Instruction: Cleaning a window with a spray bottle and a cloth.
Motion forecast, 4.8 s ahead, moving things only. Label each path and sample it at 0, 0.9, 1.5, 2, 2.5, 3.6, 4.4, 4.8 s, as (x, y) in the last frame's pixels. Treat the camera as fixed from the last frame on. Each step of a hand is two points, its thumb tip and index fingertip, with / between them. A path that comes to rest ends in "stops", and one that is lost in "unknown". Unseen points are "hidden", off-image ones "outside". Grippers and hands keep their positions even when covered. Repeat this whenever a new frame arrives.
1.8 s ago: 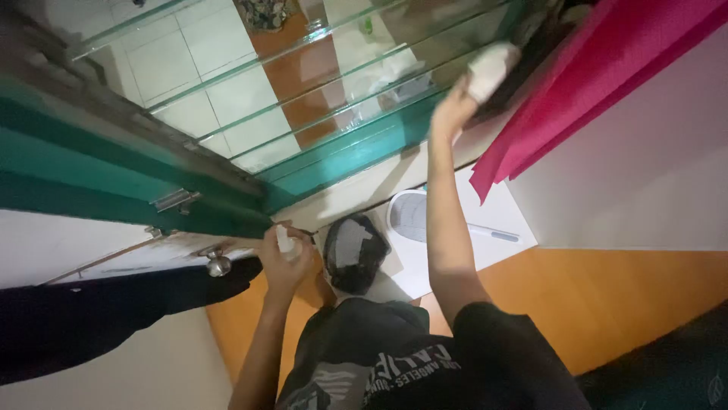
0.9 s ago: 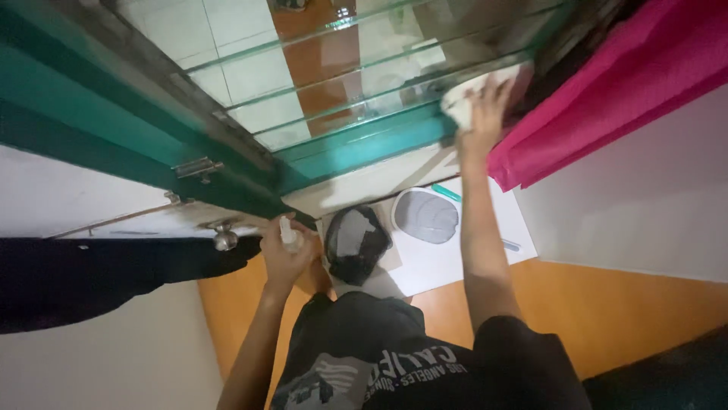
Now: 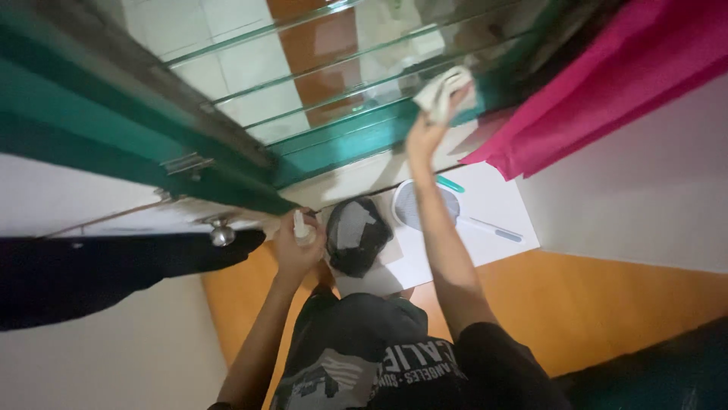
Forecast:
off-white cleaning cloth: (444, 92) (428, 100) (397, 111) (307, 142) (487, 85) (380, 113) (386, 132) (383, 134)
small clear spray bottle: (301, 229) (278, 249) (279, 250) (290, 235) (301, 229) (306, 232) (283, 237) (299, 233)
left hand: (322, 227)/(307, 209) (297, 244)/(277, 227) (297, 243)/(279, 228) (307, 230)/(292, 216) (319, 225)/(305, 208) (326, 229)/(317, 212) (305, 236)/(289, 219) (318, 233)/(304, 216)
right hand: (426, 104)/(451, 81) (411, 113)/(432, 90) (372, 129)/(374, 108) (315, 161)/(297, 143) (480, 104)/(492, 69) (365, 136)/(374, 107) (391, 138)/(380, 134) (397, 140)/(387, 156)

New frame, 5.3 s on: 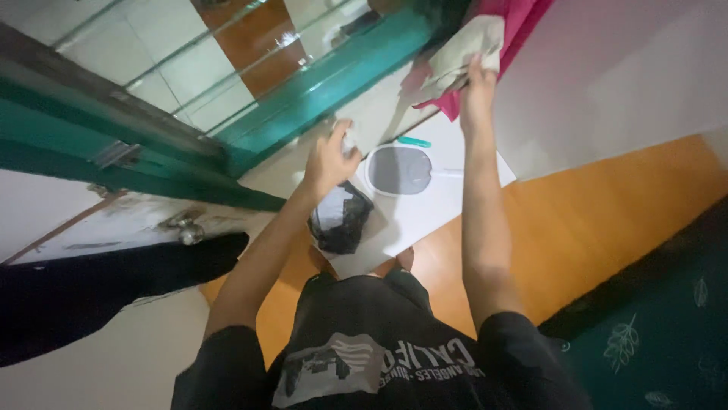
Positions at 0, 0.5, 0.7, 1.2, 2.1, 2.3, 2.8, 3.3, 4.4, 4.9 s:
off-white cleaning cloth: (464, 55) (472, 63) (470, 61) (460, 57) (425, 64) (424, 67) (428, 66) (458, 54) (358, 58) (440, 27)
small clear spray bottle: (345, 140) (383, 95) (378, 95) (347, 117) (281, 157) (283, 160) (325, 127) (376, 97) (276, 194) (268, 209)
left hand: (357, 147)/(350, 121) (378, 102)/(376, 86) (372, 109)/(369, 88) (345, 128)/(340, 109) (285, 166)/(274, 151) (284, 167)/(275, 151) (324, 140)/(316, 121) (369, 114)/(370, 90) (284, 185)/(269, 176) (283, 205)/(263, 191)
right hand: (479, 55)/(465, 56) (486, 58)/(476, 49) (482, 58)/(470, 52) (474, 52)/(466, 44) (436, 53)/(428, 50) (434, 56)/(426, 50) (442, 57)/(432, 52) (478, 53)/(467, 36) (337, 62)/(330, 87) (415, 25)/(417, 22)

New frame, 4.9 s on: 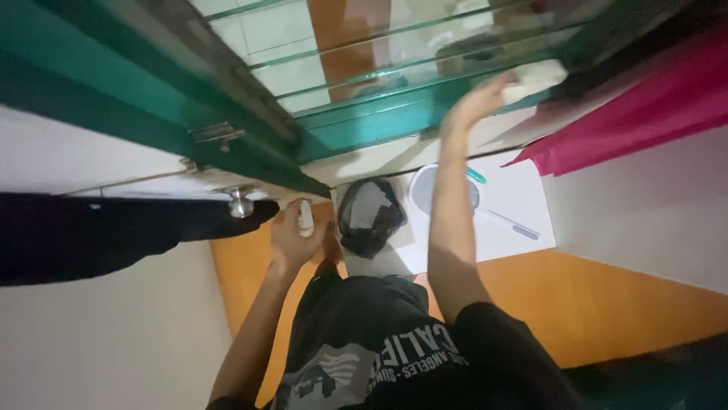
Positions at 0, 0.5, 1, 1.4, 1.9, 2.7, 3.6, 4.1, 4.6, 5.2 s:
off-white cleaning cloth: (532, 80) (365, 101) (377, 98) (321, 126) (302, 122) (462, 90) (471, 84) (511, 96) (536, 79) (490, 78)
small clear spray bottle: (305, 219) (261, 239) (262, 244) (260, 253) (276, 245) (275, 236) (284, 223) (285, 225) (273, 230) (275, 231)
left hand: (320, 219)/(305, 200) (276, 231)/(260, 218) (276, 239)/(261, 229) (274, 246)/(262, 239) (292, 240)/(273, 231) (290, 231)/(271, 222) (300, 222)/(284, 205) (299, 221)/(287, 206) (289, 222)/(275, 210) (292, 229)/(278, 214)
right hand: (508, 72)/(509, 65) (349, 107)/(346, 105) (344, 109)/(352, 96) (311, 144)/(309, 135) (328, 129)/(300, 120) (485, 104)/(469, 86) (504, 103)/(493, 92) (509, 125)/(520, 96) (538, 73)/(545, 59) (492, 69)/(482, 52)

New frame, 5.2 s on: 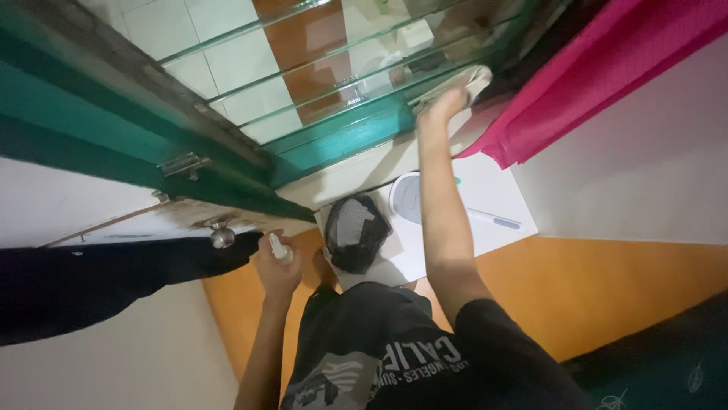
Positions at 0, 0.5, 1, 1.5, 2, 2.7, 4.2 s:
off-white cleaning cloth: (461, 87) (467, 76) (483, 69) (465, 78) (484, 66) (424, 65) (507, 62)
small clear spray bottle: (279, 248) (277, 250) (275, 259) (281, 255) (300, 254) (290, 256) (270, 271)
left hand: (295, 245)/(280, 232) (293, 246)/(278, 233) (291, 254)/(276, 243) (296, 250)/(283, 238) (317, 248)/(304, 237) (307, 248)/(296, 239) (284, 262)/(274, 260)
right hand: (462, 78)/(451, 65) (452, 71)/(438, 75) (476, 63)/(459, 59) (475, 65)/(472, 53) (501, 71)/(491, 54) (418, 63)/(410, 51) (489, 59)/(492, 50)

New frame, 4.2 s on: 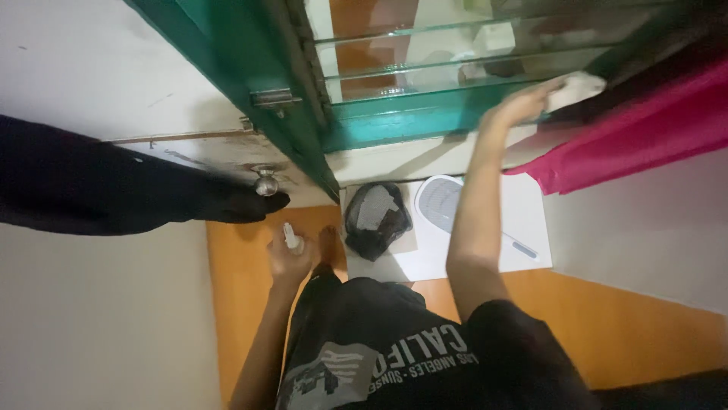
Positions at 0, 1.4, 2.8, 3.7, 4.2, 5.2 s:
off-white cleaning cloth: (572, 90) (373, 80) (502, 186) (493, 175) (467, 195) (438, 226)
small clear spray bottle: (291, 239) (295, 233) (426, 214) (450, 210) (476, 219) (380, 244)
left hand: (307, 234)/(297, 229) (310, 234)/(300, 219) (438, 217)/(432, 198) (462, 196)/(448, 179) (497, 227)/(477, 179) (408, 254)/(387, 212)
right hand: (557, 82)/(559, 75) (351, 94)/(368, 72) (519, 182)/(508, 175) (515, 175)/(501, 161) (466, 219)/(461, 197) (442, 229)/(433, 222)

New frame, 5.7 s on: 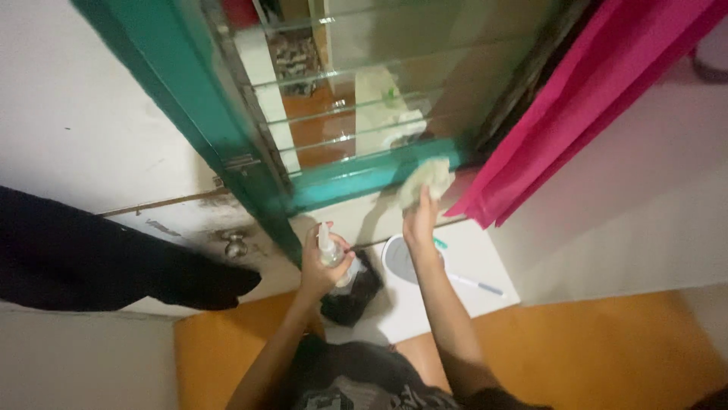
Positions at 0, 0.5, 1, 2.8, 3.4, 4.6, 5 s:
off-white cleaning cloth: (425, 182) (405, 147) (410, 166) (459, 180) (458, 140) (528, 70) (544, 88)
small clear spray bottle: (330, 248) (304, 243) (336, 216) hidden outside outside outside
left hand: (351, 252)/(329, 223) (326, 247)/(304, 222) (357, 222)/(339, 193) unknown
right hand: (426, 186)/(424, 174) (385, 148)/(383, 146) (412, 170)/(413, 163) (467, 182)/(465, 170) (468, 145)/(463, 130) (547, 73)/(543, 53) (559, 92)/(560, 68)

